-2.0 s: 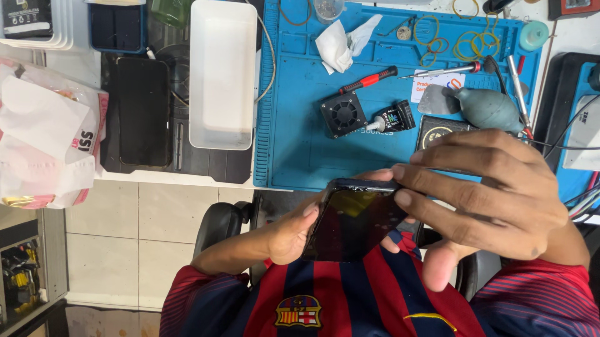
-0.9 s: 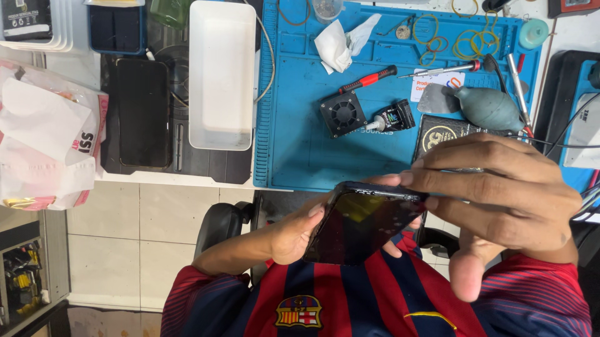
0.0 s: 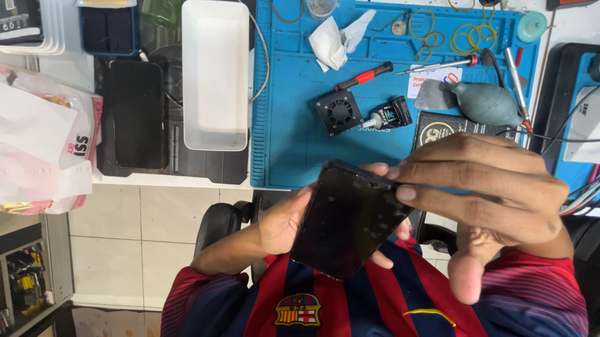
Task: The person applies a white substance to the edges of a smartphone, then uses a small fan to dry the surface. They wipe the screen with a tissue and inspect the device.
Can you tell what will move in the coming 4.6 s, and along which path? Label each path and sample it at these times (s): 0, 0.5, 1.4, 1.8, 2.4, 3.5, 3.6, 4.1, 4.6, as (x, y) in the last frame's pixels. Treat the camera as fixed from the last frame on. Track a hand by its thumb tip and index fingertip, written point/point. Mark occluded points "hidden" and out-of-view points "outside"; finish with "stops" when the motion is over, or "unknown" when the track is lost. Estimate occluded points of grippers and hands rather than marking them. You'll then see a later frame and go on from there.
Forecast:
black smartphone with smudged screen: (349, 220) (346, 217) (345, 215) (347, 216) (346, 209) (342, 202) (342, 203) (338, 194) (340, 190)
left hand: (309, 182)/(384, 170) (308, 170)/(379, 158) (308, 165)/(376, 153) (312, 166)/(380, 156) (311, 158)/(376, 147) (306, 152)/(367, 164) (305, 152)/(366, 164) (300, 146)/(363, 150) (304, 142)/(362, 142)
right hand: (470, 313)/(418, 192) (457, 299)/(419, 188) (447, 290)/(413, 177) (453, 316)/(410, 206) (421, 292)/(399, 200) (425, 287)/(392, 189) (424, 266)/(406, 161) (409, 255)/(390, 167) (409, 257)/(389, 173)

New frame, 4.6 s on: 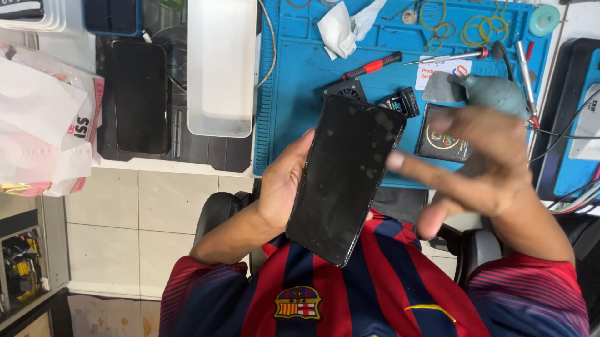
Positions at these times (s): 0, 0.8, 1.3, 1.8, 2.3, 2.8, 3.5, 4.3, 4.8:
black smartphone with smudged screen: (345, 180) (363, 144) (364, 134) (363, 127) (361, 122) (360, 117) (348, 109) (304, 85) (260, 92)
left hand: (311, 130)/(369, 132) (325, 89)/(382, 100) (327, 80)/(382, 95) (329, 79)/(382, 95) (324, 74)/(377, 88) (323, 69)/(371, 83) (309, 65)/(364, 61) (247, 62)/(306, 27) (195, 104)/(241, 39)
right hand: (414, 247)/(397, 161) (441, 243)/(408, 148) (430, 225)/(403, 130) (435, 226)/(397, 132) (437, 232)/(392, 141) (432, 234)/(386, 149) (434, 260)/(369, 192) (379, 221)/(412, 127) (337, 224)/(405, 149)

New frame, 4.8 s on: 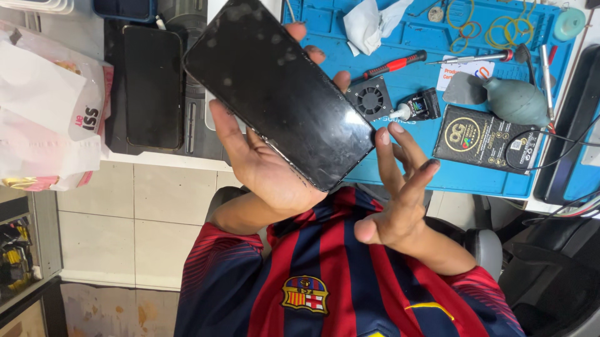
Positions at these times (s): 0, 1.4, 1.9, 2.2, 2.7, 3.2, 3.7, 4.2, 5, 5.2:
black smartphone with smudged screen: (279, 94) (266, 105) (269, 104) (268, 103) (267, 102) (268, 101) (275, 100) (377, 103) (405, 120) (408, 118)
left hand: (208, 105)/(262, 35) (189, 128)/(232, 45) (192, 126)/(236, 44) (191, 126)/(234, 46) (192, 126)/(234, 46) (194, 123)/(240, 45) (202, 116)/(252, 39) (336, 70)/(398, 54) (391, 97)/(430, 83) (393, 98)/(433, 83)
right hand: (355, 235)/(437, 165) (350, 239)/(427, 182) (374, 226)/(460, 170) (352, 274)/(403, 209) (348, 267)/(395, 200) (352, 247)/(395, 187) (356, 234)/(404, 173) (364, 265)/(385, 253) (382, 271)/(395, 226) (382, 285)/(384, 237)

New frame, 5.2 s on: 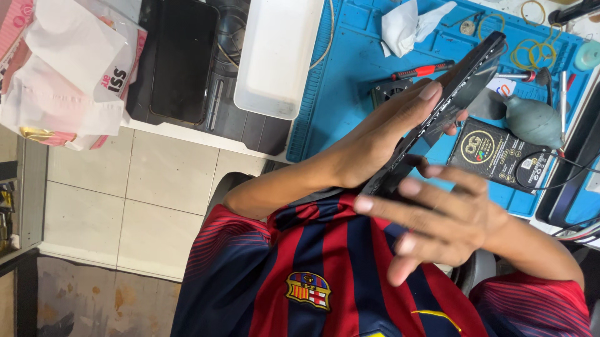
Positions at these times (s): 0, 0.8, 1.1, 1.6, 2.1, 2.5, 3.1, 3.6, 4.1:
black smartphone with smudged screen: (434, 117) (432, 120) (432, 122) (436, 132) (440, 140) (438, 146) (446, 148) (456, 157) (454, 146)
left hand: (426, 93)/(461, 87) (429, 94)/(458, 86) (434, 95)/(464, 89) (436, 102)/(468, 95) (439, 115)/(480, 95) (437, 122)/(475, 102) (439, 126)/(477, 103) (443, 144)/(488, 108) (418, 150)/(476, 97)
right hand: (391, 279)/(408, 224) (399, 263)/(444, 184) (414, 256)/(455, 181) (430, 256)/(475, 170) (432, 263)/(465, 185) (430, 263)/(471, 186) (438, 234)/(500, 174) (469, 214)/(588, 142) (464, 230)/(599, 163)

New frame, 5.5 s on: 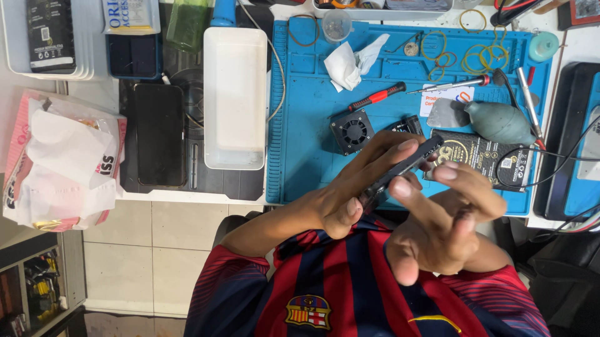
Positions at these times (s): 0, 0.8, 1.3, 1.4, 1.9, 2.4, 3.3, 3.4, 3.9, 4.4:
black smartphone with smudged screen: (394, 176) (396, 175) (390, 178) (388, 179) (379, 171) (348, 134) (368, 185) (368, 182) (369, 168) (371, 170)
left hand: (358, 206)/(407, 146) (360, 206)/(407, 145) (348, 201)/(402, 140) (346, 199)/(400, 140) (334, 144)/(394, 96) (309, 131)/(336, 108) (334, 217)/(319, 164) (330, 209)/(321, 157) (326, 194)/(318, 144) (343, 167)/(339, 166)
right hand: (402, 285)/(471, 217) (399, 283)/(460, 211) (425, 260)/(506, 204) (435, 244)/(520, 183) (498, 157)/(543, 124) (419, 180)/(437, 168) (395, 216)/(407, 158) (395, 212)/(408, 152) (397, 207)/(409, 148) (435, 167)/(439, 164)

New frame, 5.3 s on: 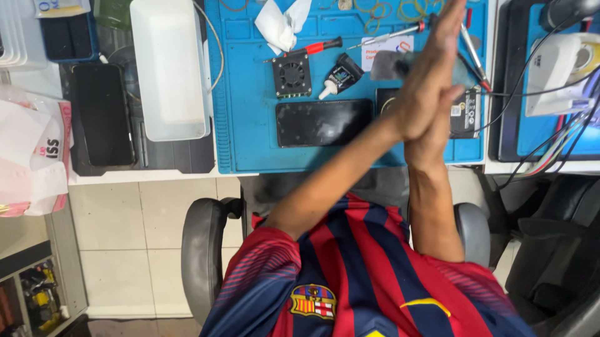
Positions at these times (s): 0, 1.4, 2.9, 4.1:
left hand: (452, 52)/(453, 2) (438, 18)/outside (490, 73)/(511, 20) (402, 96)/outside
right hand: (468, 83)/(452, 41) (453, 73)/(459, 15) (516, 85)/(500, 23) (475, 42)/(454, 38)

